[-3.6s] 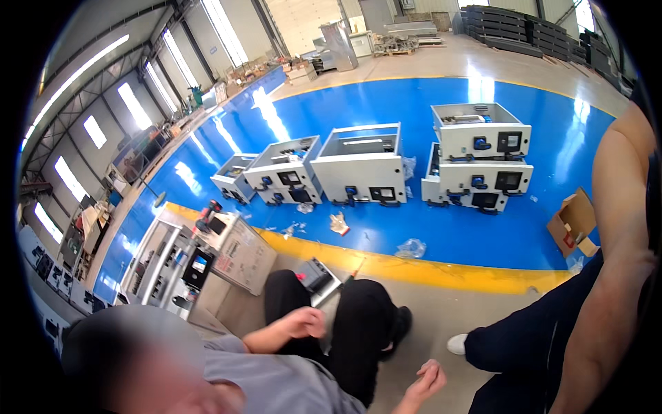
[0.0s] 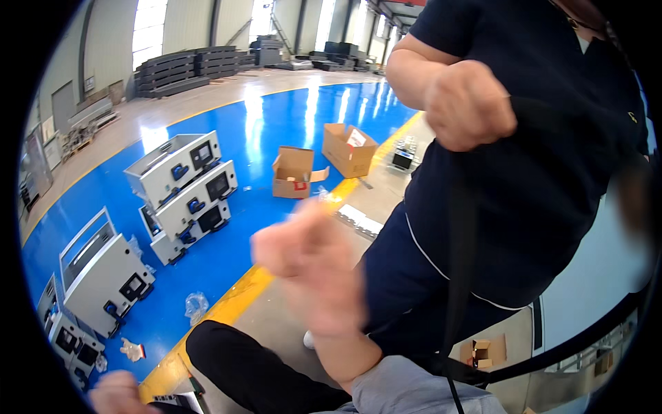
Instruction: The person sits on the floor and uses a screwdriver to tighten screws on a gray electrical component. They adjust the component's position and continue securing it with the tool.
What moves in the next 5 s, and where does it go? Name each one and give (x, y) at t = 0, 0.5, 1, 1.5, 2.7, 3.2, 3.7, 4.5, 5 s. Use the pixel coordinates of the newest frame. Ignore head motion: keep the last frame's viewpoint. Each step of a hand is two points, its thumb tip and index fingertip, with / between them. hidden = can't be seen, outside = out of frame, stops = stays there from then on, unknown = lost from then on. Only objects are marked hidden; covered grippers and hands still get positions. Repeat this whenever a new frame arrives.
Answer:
left hand: (147, 406)/(154, 398) (287, 412)/(288, 384) (186, 376)/(184, 379) (170, 353)/(169, 366) outside/(351, 393) outside/(124, 402) unknown
right hand: (292, 269)/(299, 266) (329, 387)/(329, 389) outside (520, 369)/(522, 372) unknown

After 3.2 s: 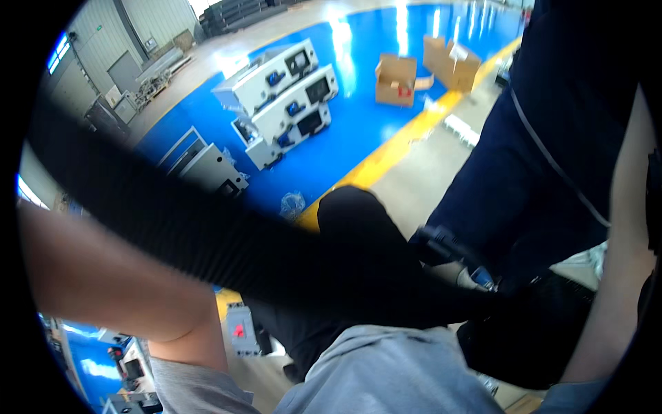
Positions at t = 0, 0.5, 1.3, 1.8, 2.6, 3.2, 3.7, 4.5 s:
green and orange screwdriver: (267, 295) (267, 295) (267, 295) (267, 295) (267, 295) (277, 283) (279, 275) (279, 275)
right hand: (184, 243)/(200, 268) (114, 382)/(129, 388) (259, 229)/(272, 255) (182, 226)/(191, 230) (253, 286)/(255, 292) (276, 289)/(287, 281) (237, 312)/(245, 309) (238, 315)/(249, 313)

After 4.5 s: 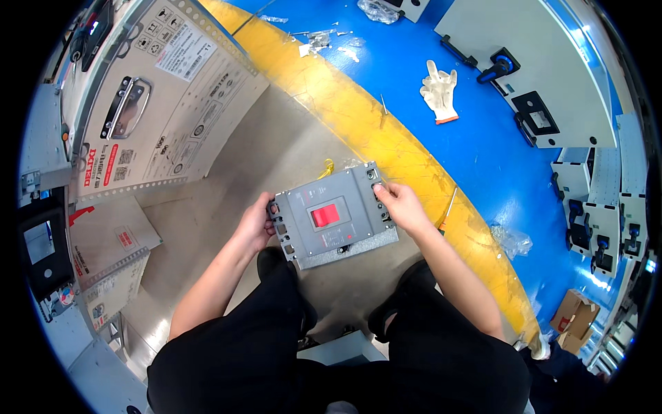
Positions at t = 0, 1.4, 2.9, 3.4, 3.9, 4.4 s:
green and orange screwdriver: (444, 225) (444, 225) (449, 224) (426, 239) (414, 225) (406, 215)
left hand: (272, 194)/(271, 209) (376, 272)/(409, 255) (318, 161)/(304, 163) (323, 176)/(312, 178) (278, 195)/(282, 209) (279, 191)/(279, 210)
right hand: (375, 188)/(380, 203) (463, 271)/(457, 254) (446, 240)/(457, 233) (425, 253)/(439, 232) (410, 237)/(420, 217) (397, 229)/(405, 207)

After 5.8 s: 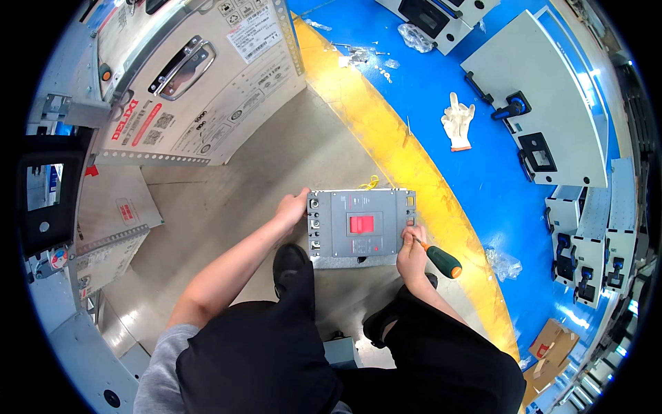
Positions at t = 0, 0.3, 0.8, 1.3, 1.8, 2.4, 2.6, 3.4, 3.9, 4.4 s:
gray circuit breaker with red switch on metal plate: (361, 226) (363, 231) (362, 253) (367, 275) (363, 279) (365, 277) (366, 278) (361, 301) (361, 298) (370, 312)
green and orange screwdriver: (435, 255) (435, 276) (412, 326) (416, 339) (409, 345) (414, 354) stops
left hand: (308, 189)/(310, 208) (305, 191)/(312, 205) (309, 201)/(305, 214) (310, 217)/(301, 228) (302, 235)/(300, 238) (304, 234)/(300, 238) (305, 234)/(301, 238) (309, 254)/(301, 251) (294, 222)/(299, 228) (396, 255)/(413, 239)
right hand: (409, 231)/(405, 235) (409, 242)/(406, 242) (401, 269)/(411, 250) (402, 278)/(403, 274) (395, 287)/(396, 289) (405, 321)/(403, 317) (404, 321)/(400, 318) (399, 273)/(410, 239) (399, 266)/(408, 239) (414, 266)/(423, 246)

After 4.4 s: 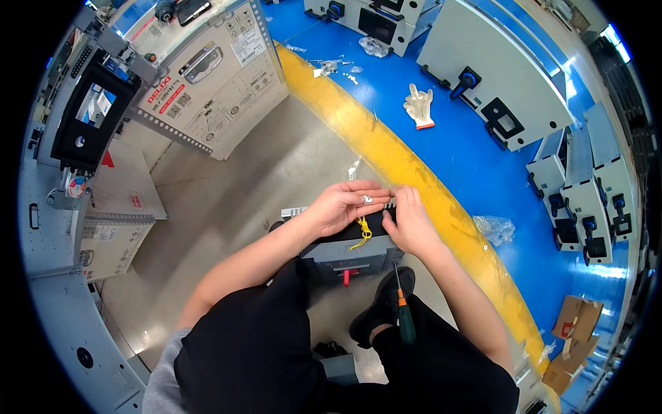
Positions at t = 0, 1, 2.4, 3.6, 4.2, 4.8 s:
gray circuit breaker with red switch on metal plate: (346, 252) (350, 242) (341, 238) stops
left hand: (365, 196)/(380, 185) (351, 198)/(366, 186) (356, 207)/(341, 203) (354, 206)/(341, 200) stops
right hand: (388, 214)/(392, 192) (393, 214)/(399, 210) (376, 202)/(372, 209) (374, 213)/(370, 219) (371, 215)/(366, 222) (376, 207)/(366, 213)

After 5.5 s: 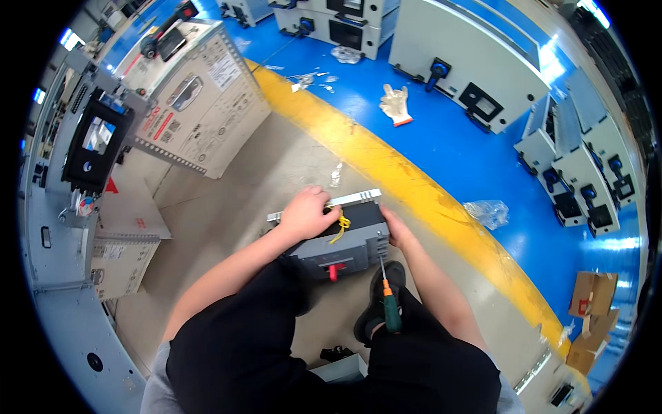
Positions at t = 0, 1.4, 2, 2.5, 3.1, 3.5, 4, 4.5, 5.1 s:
small clear bag of fasteners: (336, 175) (351, 169) (329, 158) (335, 158) stops
left hand: (337, 208)/(325, 206) (343, 176)/(343, 181) (333, 167)/(324, 167) (338, 190)/(336, 187) (353, 199)/(351, 199) (380, 207)/(379, 211) (377, 207)/(380, 209) (364, 215)/(363, 220) (356, 209)/(358, 218)

